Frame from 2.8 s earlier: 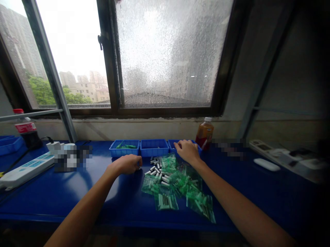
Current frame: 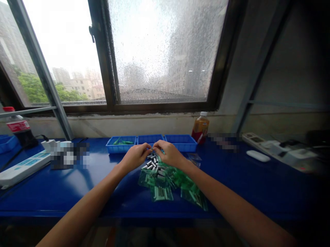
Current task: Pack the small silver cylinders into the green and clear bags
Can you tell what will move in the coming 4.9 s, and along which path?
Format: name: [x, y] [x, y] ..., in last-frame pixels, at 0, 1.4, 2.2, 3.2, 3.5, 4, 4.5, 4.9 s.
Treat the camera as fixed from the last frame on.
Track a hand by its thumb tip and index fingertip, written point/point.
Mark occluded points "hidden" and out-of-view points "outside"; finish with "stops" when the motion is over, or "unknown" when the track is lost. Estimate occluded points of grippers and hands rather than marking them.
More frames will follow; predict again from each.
small silver cylinder: [152, 148] [151, 148] [151, 148] [163, 142] hidden hidden hidden hidden
small silver cylinder: hidden hidden hidden [149, 153] [149, 151] [149, 150] [151, 147] [152, 146]
left hand: [151, 150]/[151, 150] [150, 150]/[151, 149] [149, 147]/[148, 154] [146, 152]/[145, 156] [146, 149]/[145, 155] [147, 148]/[146, 154] [149, 147]/[149, 152] [150, 147]/[151, 146]
right hand: [154, 147]/[154, 149] [153, 147]/[154, 152] [152, 149]/[151, 149] [162, 142]/[163, 141] [153, 153]/[153, 151] [152, 152]/[151, 151] [152, 150]/[152, 146] [153, 147]/[156, 152]

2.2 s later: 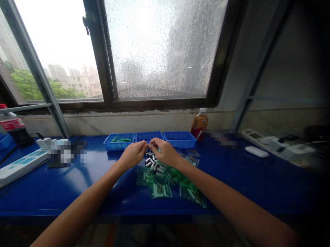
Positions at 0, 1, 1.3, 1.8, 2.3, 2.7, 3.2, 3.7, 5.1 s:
small silver cylinder: [149, 145] [161, 140] hidden hidden hidden hidden hidden hidden hidden
small silver cylinder: hidden [147, 151] [148, 148] [147, 147] [150, 144] [150, 143] [149, 144] [150, 142] [166, 135]
left hand: [147, 144]/[147, 151] [145, 149]/[144, 153] [145, 147]/[144, 152] [145, 145]/[145, 152] [147, 144]/[147, 149] [148, 144]/[150, 143] [146, 142]/[147, 148] [149, 144]/[149, 145] [147, 152]/[147, 153]
right hand: [150, 146]/[149, 146] [160, 139]/[162, 138] [151, 150]/[151, 148] [150, 150]/[149, 148] [150, 147]/[150, 143] [152, 144]/[154, 149] [152, 147]/[151, 144] [152, 144]/[151, 143] [166, 136]/[165, 135]

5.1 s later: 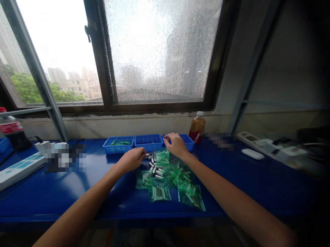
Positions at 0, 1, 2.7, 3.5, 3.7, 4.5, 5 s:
small silver cylinder: [147, 155] [149, 148] hidden hidden hidden hidden hidden
small silver cylinder: hidden hidden hidden [147, 156] [145, 151] [149, 147] [149, 148]
left hand: [146, 154]/[146, 156] [147, 149]/[147, 149] [145, 157]/[149, 157] [145, 156]/[147, 154] [142, 150]/[145, 151] [146, 149]/[148, 145] [147, 147]/[147, 155]
right hand: [164, 139]/[164, 138] [150, 149]/[151, 151] unknown

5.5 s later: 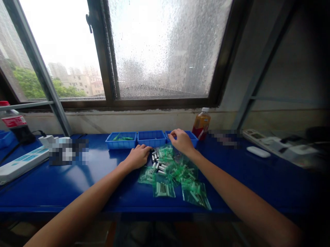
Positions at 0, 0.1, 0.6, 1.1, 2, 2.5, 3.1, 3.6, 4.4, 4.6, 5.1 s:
small silver cylinder: hidden hidden [151, 150] [153, 146] [154, 144] [154, 143] [174, 133] hidden hidden hidden hidden
green plastic bag: [146, 175] [146, 175] [146, 175] [146, 175] [146, 175] [146, 175] [147, 176] [146, 142] [153, 141] stops
left hand: [149, 152]/[152, 149] [149, 153]/[150, 151] [147, 148]/[150, 145] [150, 144]/[152, 144] [153, 146]/[154, 146] [154, 146]/[154, 144] [143, 173]/[140, 168] [143, 138]/[141, 140] [150, 136]/[151, 145] [151, 141]/[151, 139] [149, 137]/[153, 144]
right hand: [169, 134]/[170, 136] [168, 136]/[169, 136] [153, 154]/[152, 148] [154, 148]/[155, 150] [156, 145]/[156, 148] [156, 145]/[155, 145] [174, 133]/[175, 134] [165, 133]/[165, 134] [159, 144]/[152, 140] [157, 143]/[153, 145] [159, 142]/[153, 140]

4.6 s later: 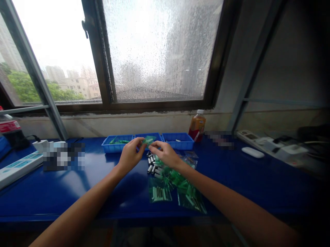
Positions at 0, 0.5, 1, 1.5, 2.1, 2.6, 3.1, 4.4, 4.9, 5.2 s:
green plastic bag: [148, 141] [149, 143] [148, 142] [147, 143] [123, 138] [126, 141] [126, 141] hidden hidden hidden
green plastic bag: [162, 157] [162, 157] [162, 157] [162, 157] [162, 157] [162, 156] [162, 148] [151, 145] [149, 143] [148, 142]
left hand: [146, 144]/[147, 142] [145, 140]/[149, 147] [144, 144]/[147, 142] [143, 139]/[146, 147] [119, 136]/[120, 135] [123, 137]/[124, 134] [131, 138]/[130, 135] [149, 143]/[149, 145] [142, 137]/[147, 149] [147, 142]/[145, 143]
right hand: [152, 145]/[149, 148] [154, 144]/[149, 142] [153, 140]/[148, 146] [153, 146]/[147, 143] [154, 148]/[153, 145] [160, 161]/[155, 150] [160, 147]/[157, 142] [152, 145]/[153, 146] [156, 144]/[153, 144] [156, 146]/[150, 143]

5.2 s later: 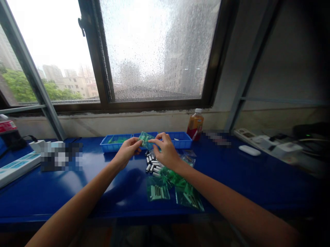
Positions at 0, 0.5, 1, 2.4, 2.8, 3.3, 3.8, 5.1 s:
green plastic bag: [146, 141] [147, 143] [143, 143] [146, 145] [152, 142] [141, 141] [127, 140] [119, 141]
clear plastic bag: hidden hidden hidden hidden hidden hidden [159, 153] [147, 144]
left hand: [145, 141]/[143, 142] [148, 149]/[150, 147] [142, 142]/[140, 137] [142, 139]/[141, 142] [151, 149]/[152, 150] [139, 139]/[140, 142] [125, 141]/[126, 142] [142, 142]/[143, 143]
right hand: [154, 144]/[148, 142] [152, 145]/[148, 145] [149, 147]/[145, 148] [154, 150]/[144, 141] [152, 141]/[149, 146] [152, 149]/[144, 144] [156, 149]/[155, 147] [151, 144]/[153, 154]

